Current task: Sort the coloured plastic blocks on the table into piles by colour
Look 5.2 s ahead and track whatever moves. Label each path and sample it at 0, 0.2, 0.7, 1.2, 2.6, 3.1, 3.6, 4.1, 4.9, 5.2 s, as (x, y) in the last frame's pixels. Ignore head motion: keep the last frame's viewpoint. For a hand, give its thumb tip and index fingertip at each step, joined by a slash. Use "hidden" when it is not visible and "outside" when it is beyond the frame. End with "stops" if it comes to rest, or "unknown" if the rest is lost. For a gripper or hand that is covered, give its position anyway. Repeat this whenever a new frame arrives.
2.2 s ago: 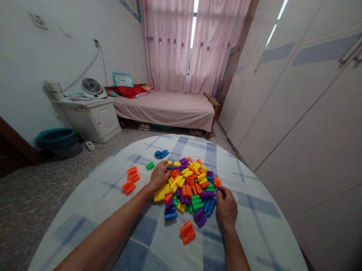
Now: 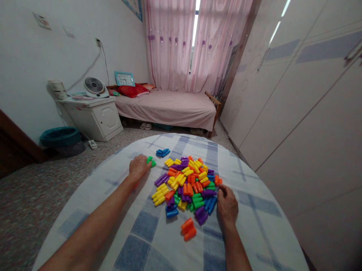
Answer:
orange plastic block: (173, 172) (173, 172) (173, 172) (171, 174) (127, 177) (128, 179) (128, 179) (128, 179) hidden hidden
orange plastic block: (170, 195) (170, 195) (170, 195) (170, 195) (170, 195) (168, 194) (166, 187) (119, 172) hidden hidden
left hand: (151, 162)/(147, 163) (152, 164)/(149, 163) (172, 179)/(175, 172) (173, 176)/(175, 171) (130, 175)/(132, 170) (170, 198)/(174, 193) (164, 189)/(165, 187) (119, 175)/(119, 172) (138, 176)/(136, 167) (145, 178)/(143, 169)

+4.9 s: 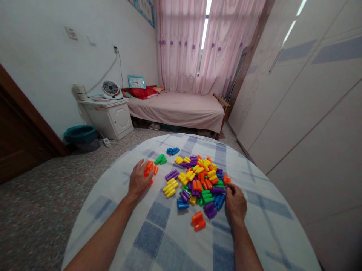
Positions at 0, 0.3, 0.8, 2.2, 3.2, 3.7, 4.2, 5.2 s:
orange plastic block: (197, 186) (197, 186) (197, 186) hidden (196, 186) (139, 167) (140, 173) (140, 173)
orange plastic block: (201, 177) (201, 177) (201, 177) (201, 177) (201, 177) (201, 177) (201, 177) (191, 169)
left hand: (152, 170)/(150, 162) (158, 173)/(156, 165) (163, 164)/(161, 162) (208, 199)/(206, 192) (200, 188)/(199, 181) (142, 167)/(140, 163) (141, 170)/(141, 165) (192, 173)/(192, 170)

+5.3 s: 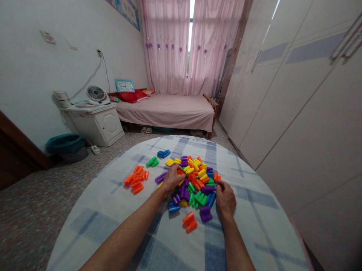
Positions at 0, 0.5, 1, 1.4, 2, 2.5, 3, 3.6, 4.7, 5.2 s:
orange plastic block: (180, 172) (179, 172) (178, 176) (156, 174) (120, 180) hidden hidden hidden hidden hidden
left hand: (183, 176)/(182, 172) (182, 175)/(181, 171) (177, 172)/(177, 170) (154, 170)/(154, 169) (116, 179)/(121, 175) (129, 176)/(131, 172) (130, 176)/(132, 173) (139, 178)/(141, 170) (174, 189)/(178, 185) (198, 190)/(200, 178)

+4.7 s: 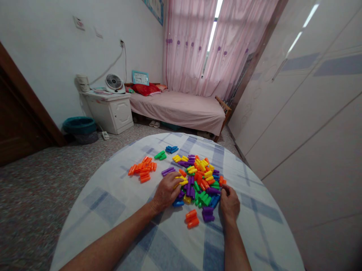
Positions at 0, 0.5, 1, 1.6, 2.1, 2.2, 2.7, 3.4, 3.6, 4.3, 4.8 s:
orange plastic block: (204, 184) (204, 184) (204, 184) (204, 184) (204, 184) (204, 184) (202, 183) (197, 180) (196, 179) (127, 165) (130, 166)
orange plastic block: (199, 177) hidden hidden (133, 171) (135, 178) stops
left hand: (181, 185)/(185, 182) (203, 190)/(206, 179) (203, 188)/(206, 184) (135, 172)/(137, 166) (144, 172)/(143, 163) (155, 173)/(156, 165) (209, 194)/(213, 191) (205, 189)/(209, 187) (196, 183)/(201, 178) (129, 162)/(131, 160) (134, 162)/(136, 161)

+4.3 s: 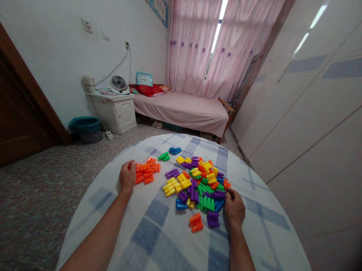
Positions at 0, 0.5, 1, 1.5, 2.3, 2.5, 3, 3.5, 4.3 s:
left hand: (133, 163)/(134, 161) (137, 163)/(139, 161) (158, 171)/(162, 166) (168, 180)/(171, 175) (177, 171)/(178, 171) stops

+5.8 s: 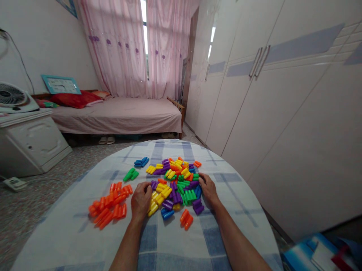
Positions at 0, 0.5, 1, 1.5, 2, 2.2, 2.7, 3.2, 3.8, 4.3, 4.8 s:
orange plastic block: (197, 164) (198, 164) (195, 169) (190, 176) (177, 187) (177, 187) (177, 187) (182, 188) (110, 184) (114, 188) (119, 187)
orange plastic block: hidden hidden hidden hidden (189, 177) (192, 176) (183, 193) (192, 213) stops
left hand: (150, 186)/(152, 185) (150, 186)/(153, 185) (150, 186)/(153, 184) (151, 186)/(153, 185) (150, 186)/(152, 185) (152, 186)/(153, 182) (171, 189)/(173, 182) (180, 195)/(181, 184) (111, 184)/(110, 178) (109, 193)/(108, 190) (190, 210)/(191, 197)
right hand: (200, 179)/(197, 175) (198, 165)/(198, 159) unknown

